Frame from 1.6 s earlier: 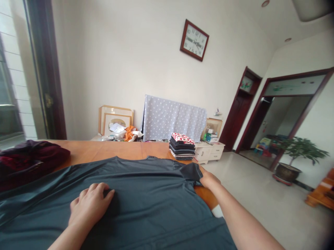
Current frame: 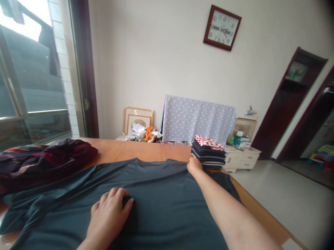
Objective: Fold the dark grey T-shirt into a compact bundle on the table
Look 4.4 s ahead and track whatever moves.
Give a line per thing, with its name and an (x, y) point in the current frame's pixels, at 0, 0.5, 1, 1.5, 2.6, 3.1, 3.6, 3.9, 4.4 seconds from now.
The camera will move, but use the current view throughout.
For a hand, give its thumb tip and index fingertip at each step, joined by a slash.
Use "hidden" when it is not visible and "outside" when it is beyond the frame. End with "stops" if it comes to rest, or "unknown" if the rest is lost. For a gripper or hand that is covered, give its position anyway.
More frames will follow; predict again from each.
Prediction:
dark grey T-shirt: (144, 208) (145, 211) (144, 211) (145, 211) (139, 219) (139, 224) (142, 229) stops
left hand: (131, 199)/(128, 198) (131, 200)/(127, 199) (131, 200)/(128, 199) (130, 200)/(127, 199) (122, 198)/(123, 196) (124, 201)/(123, 200) (125, 200)/(123, 200) (126, 197)/(123, 198) (120, 192)/(118, 193)
right hand: (190, 164)/(189, 162) (172, 161)/(171, 162) (168, 157)/(170, 156) (155, 161)/(153, 162) (120, 168)/(119, 167) (130, 167)/(128, 168) (156, 225)/(156, 232) outside outside/(157, 249)

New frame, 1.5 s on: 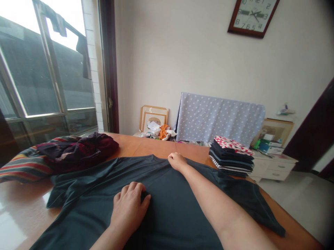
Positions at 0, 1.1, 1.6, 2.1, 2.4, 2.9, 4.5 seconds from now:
dark grey T-shirt: (159, 207) (154, 214) (155, 219) (158, 225) (158, 225) (158, 225) outside
left hand: (148, 195)/(145, 194) (141, 192)/(141, 190) (143, 195)/(141, 194) (143, 194)/(142, 193) (145, 191)/(142, 192) (139, 185)/(138, 186) outside/(56, 245)
right hand: (171, 158)/(169, 160) (139, 163)/(137, 161) (147, 162)/(146, 164) (176, 227)/(175, 234) outside outside outside

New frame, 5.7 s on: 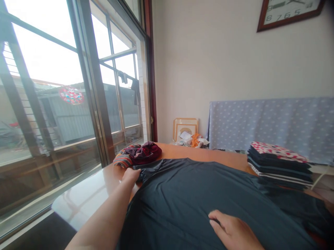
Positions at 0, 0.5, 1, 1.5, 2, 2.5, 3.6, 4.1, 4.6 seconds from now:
dark grey T-shirt: hidden (194, 206) (198, 207) (200, 208) (200, 204) (202, 203) (210, 223) (214, 217) (212, 213)
right hand: (214, 223)/(209, 221) (215, 221)/(210, 221) (215, 222)/(209, 220) (216, 222)/(210, 220) (215, 222)/(210, 219) (216, 221)/(210, 218) (244, 196)/(239, 197) (318, 203)/(317, 205) (306, 195)/(308, 191)

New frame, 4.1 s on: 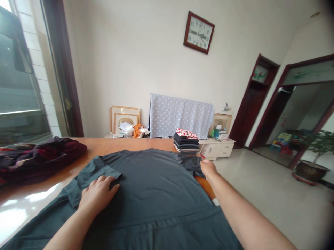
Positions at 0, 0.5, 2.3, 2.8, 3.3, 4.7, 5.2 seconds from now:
dark grey T-shirt: (146, 200) (146, 197) (138, 212) (138, 212) (138, 212) (141, 210) (141, 211)
left hand: (118, 184)/(115, 181) (117, 184)/(115, 180) (118, 181)/(114, 182) (112, 175)/(109, 180) (31, 181)/(41, 182) outside outside

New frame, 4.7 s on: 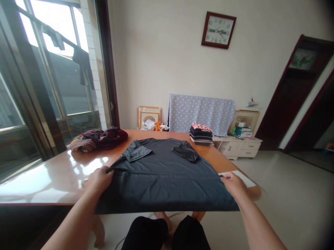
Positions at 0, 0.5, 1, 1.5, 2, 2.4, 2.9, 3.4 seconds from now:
left hand: (114, 169)/(112, 171) (109, 165)/(106, 171) (111, 168)/(107, 173) (137, 175)/(140, 173) (137, 171)/(138, 171) (136, 173)/(135, 172) (121, 174)/(119, 173) (122, 173)/(119, 171)
right hand: (223, 178)/(223, 179) (221, 171)/(223, 170) (219, 173)/(219, 169) (208, 176)/(203, 170) (208, 173)/(205, 172) (205, 175)/(203, 173) (204, 175)/(203, 173) (211, 169)/(209, 166)

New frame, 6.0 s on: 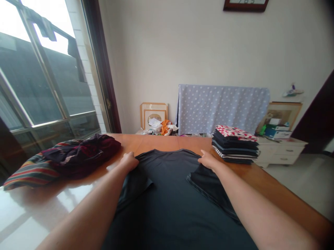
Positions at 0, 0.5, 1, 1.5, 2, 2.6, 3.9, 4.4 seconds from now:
dark grey T-shirt: (170, 201) (170, 210) outside outside outside hidden outside outside
left hand: (136, 163)/(135, 156) (132, 163)/(133, 162) (94, 211)/(97, 202) outside outside unknown

